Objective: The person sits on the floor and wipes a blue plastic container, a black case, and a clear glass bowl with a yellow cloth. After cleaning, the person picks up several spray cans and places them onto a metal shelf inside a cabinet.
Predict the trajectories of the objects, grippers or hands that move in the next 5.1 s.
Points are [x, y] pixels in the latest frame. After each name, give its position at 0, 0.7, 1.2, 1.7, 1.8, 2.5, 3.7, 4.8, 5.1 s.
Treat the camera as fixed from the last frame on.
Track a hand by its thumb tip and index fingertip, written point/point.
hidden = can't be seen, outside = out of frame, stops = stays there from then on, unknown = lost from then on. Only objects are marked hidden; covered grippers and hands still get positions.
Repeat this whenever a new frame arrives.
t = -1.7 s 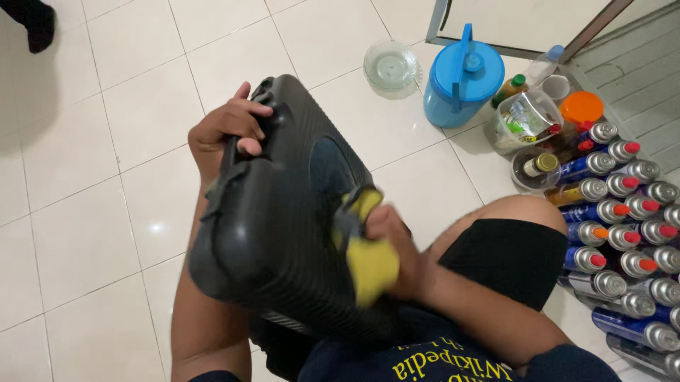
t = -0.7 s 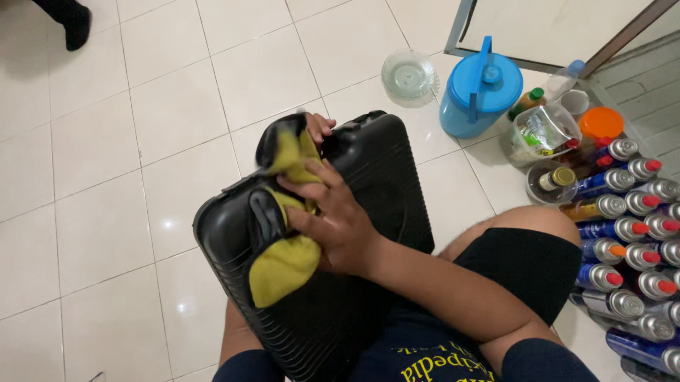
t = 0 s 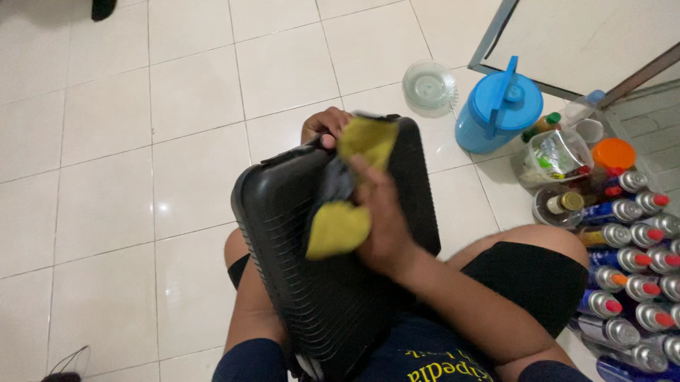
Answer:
black plastic case: [329, 249] [333, 231] [316, 230] [317, 226] [317, 227] [366, 206] [454, 193] [457, 185] [450, 180]
yellow cloth: [345, 191] [424, 152] [419, 153] [468, 174] [457, 174] [369, 128] [594, 212] [553, 207] [532, 222]
left hand: [329, 142]/[336, 136] [285, 150]/[295, 140] [259, 162]/[270, 140] [259, 161]/[262, 143] [261, 158]/[265, 142] [363, 169]/[332, 165] [456, 177]/[454, 173] [465, 179]/[462, 170] [459, 183]/[455, 172]
right hand: [348, 209]/[350, 174] [422, 157]/[413, 148] [421, 164]/[400, 165] [453, 189]/[447, 180] [440, 194]/[435, 186] [362, 152]/[350, 150] [578, 222]/[570, 205] [543, 202]/[530, 200] [524, 200]/[507, 197]

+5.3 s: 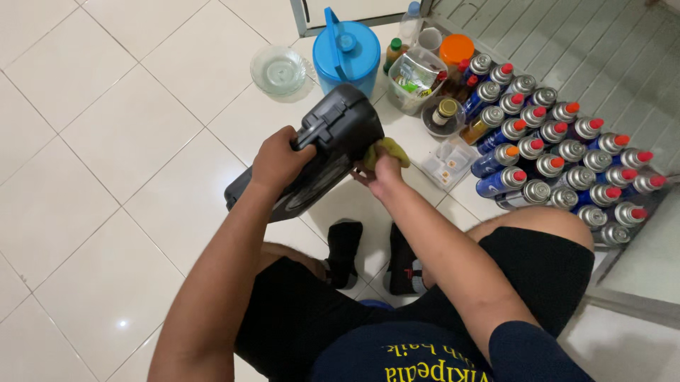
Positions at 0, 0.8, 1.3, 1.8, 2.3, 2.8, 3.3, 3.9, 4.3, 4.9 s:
black plastic case: [313, 159] [331, 164] [333, 158] [343, 176] [343, 174] [333, 176] stops
yellow cloth: [387, 153] [398, 166] [397, 140] [399, 132] [373, 135] [367, 145] [367, 144] [363, 142] [362, 137] [366, 118]
clear swirl-patterned glass plate: [280, 71] [280, 71] [280, 71] [280, 71] [280, 71] [280, 71] [282, 85] [285, 108] [280, 110] [365, 160]
left hand: [311, 150]/[295, 149] [318, 139]/[316, 142] [313, 118]/[304, 121] [318, 133]/[313, 136] [319, 135]/[313, 139] [285, 93]/[285, 105] [286, 90]/[273, 96] [284, 114]/[265, 118] [276, 121]/[262, 119] [341, 148]/[341, 140]
right hand: [377, 143]/[366, 146] [389, 162]/[385, 164] [389, 142]/[385, 141] [392, 138]/[386, 136] [361, 149]/[365, 142] [363, 160]/[365, 144] [363, 158]/[364, 144] [359, 157]/[361, 144] [357, 154]/[359, 138] [359, 141]/[364, 120]

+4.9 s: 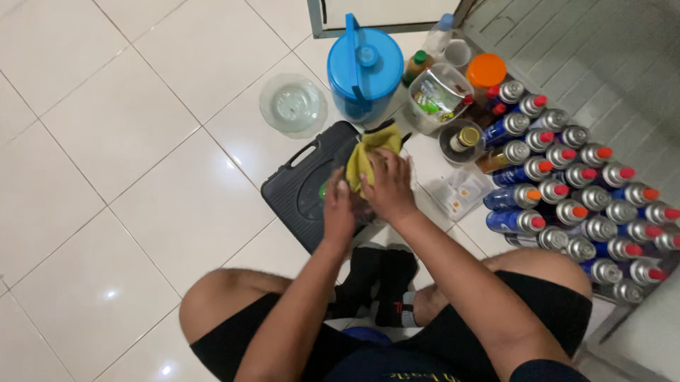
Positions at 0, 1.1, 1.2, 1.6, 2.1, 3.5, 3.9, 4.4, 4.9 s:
yellow cloth: [374, 152] [427, 242] [484, 236] [363, 237] [412, 213] [387, 236] [385, 200] [373, 186] [391, 168]
clear swirl-patterned glass plate: [367, 189] [360, 250] [379, 272] [360, 262] [377, 268] [359, 227] [332, 209] [327, 201] [325, 199]
left hand: [341, 183]/[342, 171] [313, 243]/[323, 217] [331, 257]/[342, 233] [352, 238]/[366, 254] [371, 244]/[366, 264] [341, 214]/[338, 233] [311, 212]/[311, 223] [308, 217]/[308, 223] [293, 177]/[274, 186]
right hand: [363, 177]/[371, 154] [407, 274]/[414, 250] [451, 270]/[455, 230] [386, 245]/[360, 231] [410, 254]/[396, 223] [407, 232]/[386, 224] [382, 198]/[380, 195] [366, 186]/[365, 185] [383, 169]/[385, 162]

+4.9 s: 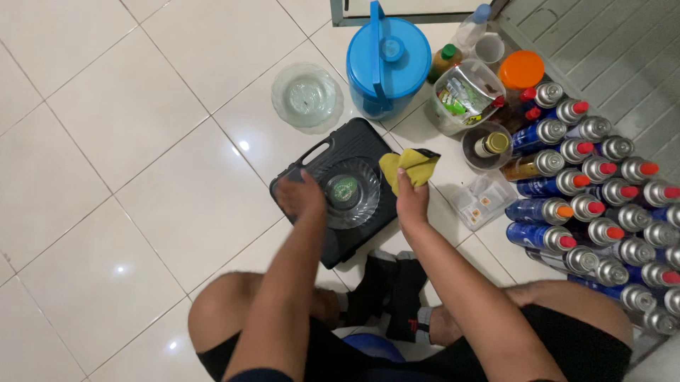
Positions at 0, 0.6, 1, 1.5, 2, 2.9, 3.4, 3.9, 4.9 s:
yellow cloth: [409, 169] [393, 178] [394, 177] [389, 170] [336, 265] [409, 264] [378, 266] [454, 229] [402, 253]
greenish scalloped glass plate: [306, 95] [291, 100] [304, 104] [341, 173] [359, 242] [352, 270] [385, 261] [412, 275] [337, 200]
left hand: [305, 171]/[284, 179] [289, 128]/[282, 138] [289, 132]/[278, 130] [303, 187]/[302, 175] [301, 258]/[318, 236] [302, 275]/[313, 245] [353, 243]/[364, 248] [392, 250]/[386, 264] [302, 204]/[305, 216]
right hand: [401, 170]/[403, 162] [390, 188]/[387, 177] [392, 186]/[388, 176] [375, 199]/[385, 172] [342, 306]/[340, 285] [400, 298]/[390, 280] [363, 284]/[361, 249] [468, 254]/[435, 219] [403, 256]/[391, 247]

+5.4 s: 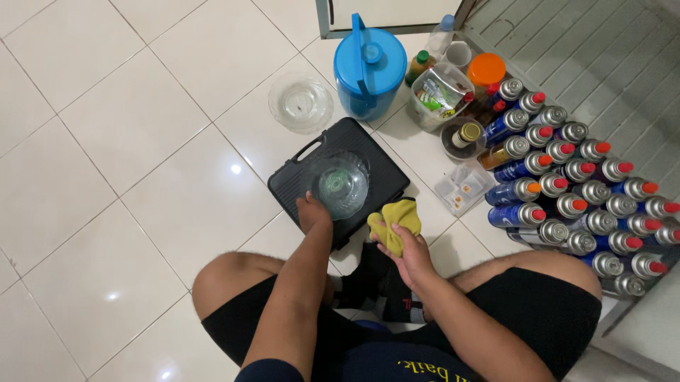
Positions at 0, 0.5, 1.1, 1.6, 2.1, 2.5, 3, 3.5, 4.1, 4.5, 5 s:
yellow cloth: [394, 223] [400, 219] [407, 219] [400, 212] [403, 204] [391, 159] [343, 235] [325, 253] [357, 200] [366, 240] [377, 217]
clear patterned glass bowl: [301, 102] [301, 102] [301, 102] [294, 98] [295, 103] [343, 193] [343, 227] [332, 237] [367, 263] [329, 234] [396, 238]
left hand: [309, 192]/[311, 203] [307, 177]/[299, 187] [288, 126]/[286, 138] [285, 126]/[289, 133] [282, 128]/[275, 127] [326, 216]/[319, 193] [293, 242]/[305, 209] [290, 249]/[301, 223] [337, 242]/[344, 254] [316, 216]/[333, 230] [378, 219]/[378, 240]
right hand: [397, 225]/[386, 219] [402, 220]/[391, 216] [408, 222]/[397, 214] [399, 215]/[390, 208] [401, 210]/[395, 199] [374, 204]/[379, 165] [353, 275]/[345, 243] [341, 291]/[327, 262] [389, 195]/[355, 186] [379, 247]/[356, 235] [391, 231]/[372, 220]

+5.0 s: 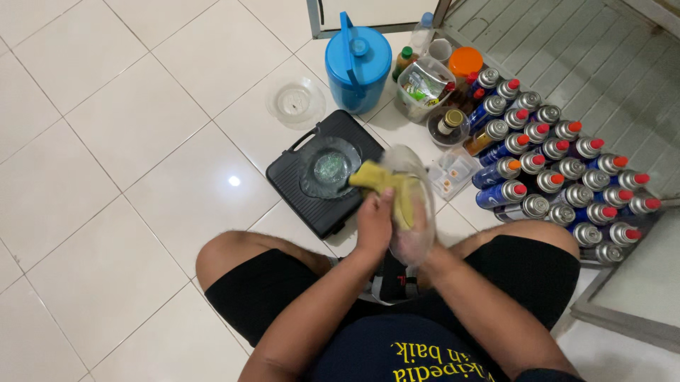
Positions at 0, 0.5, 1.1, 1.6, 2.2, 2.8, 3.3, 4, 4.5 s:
yellow cloth: [388, 188] [397, 204] [395, 212] [395, 216] [411, 199] [419, 197] [413, 181] [371, 215] [416, 127]
clear patterned glass bowl: [407, 205] [353, 159] [332, 163] stops
frosted glass bowl: [295, 101] [295, 101] [295, 101] [295, 101] [295, 101] [296, 98] [296, 95] [372, 165] [375, 191]
left hand: [388, 192]/[386, 213] [329, 170]/[333, 177] [309, 173]/[315, 181] [317, 180]/[311, 189] [295, 134]/[289, 140] [284, 122]/[283, 126] [278, 122]/[276, 122] [335, 187]/[338, 171] [343, 199]/[347, 182]
right hand: [401, 199]/[383, 191] [409, 204]/[389, 200] [411, 209]/[397, 205] [408, 212]/[395, 210] [427, 192]/[409, 191] [432, 193]/[411, 197] [428, 178]/[411, 175] [376, 233]/[374, 209] [412, 141]/[413, 124]

